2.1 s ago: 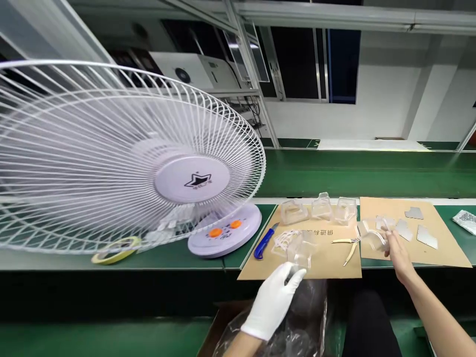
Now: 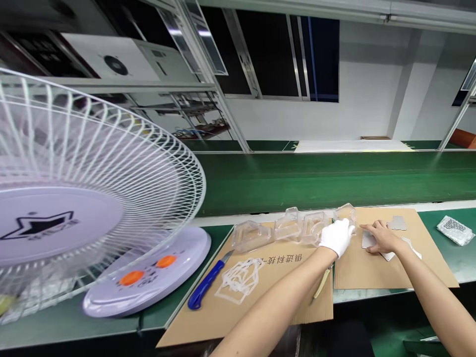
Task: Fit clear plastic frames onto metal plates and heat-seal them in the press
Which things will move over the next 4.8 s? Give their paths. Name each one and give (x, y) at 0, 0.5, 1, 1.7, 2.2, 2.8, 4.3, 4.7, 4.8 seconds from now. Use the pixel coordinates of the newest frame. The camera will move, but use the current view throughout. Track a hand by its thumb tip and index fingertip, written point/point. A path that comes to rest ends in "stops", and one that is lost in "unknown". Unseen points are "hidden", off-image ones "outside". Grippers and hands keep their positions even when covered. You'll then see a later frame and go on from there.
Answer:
clear plastic frame: (344, 216) (344, 225) (344, 225) (343, 229) (342, 228) (342, 228) (344, 223) (343, 228) (343, 228)
left hand: (352, 228)/(345, 229) (330, 299)/(336, 300) outside outside outside outside outside unknown
right hand: (369, 251)/(362, 226) (364, 273)/(361, 269) outside (332, 231)/(329, 225) (326, 220)/(324, 218) (323, 232)/(317, 226) (344, 224)/(345, 222) (353, 244)/(353, 243) (352, 320)/(355, 314)

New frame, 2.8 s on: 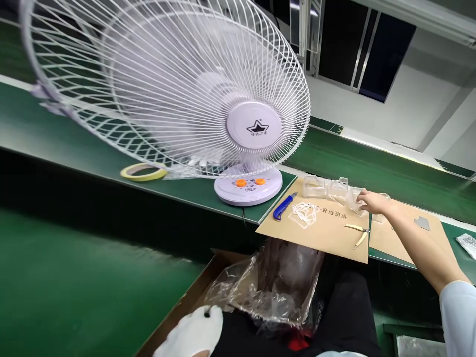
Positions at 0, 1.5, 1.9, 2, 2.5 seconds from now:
right hand: (360, 208)/(356, 203) (379, 208)/(379, 207) (392, 222)/(388, 222) (377, 273)/(378, 271) (352, 316)/(358, 286)

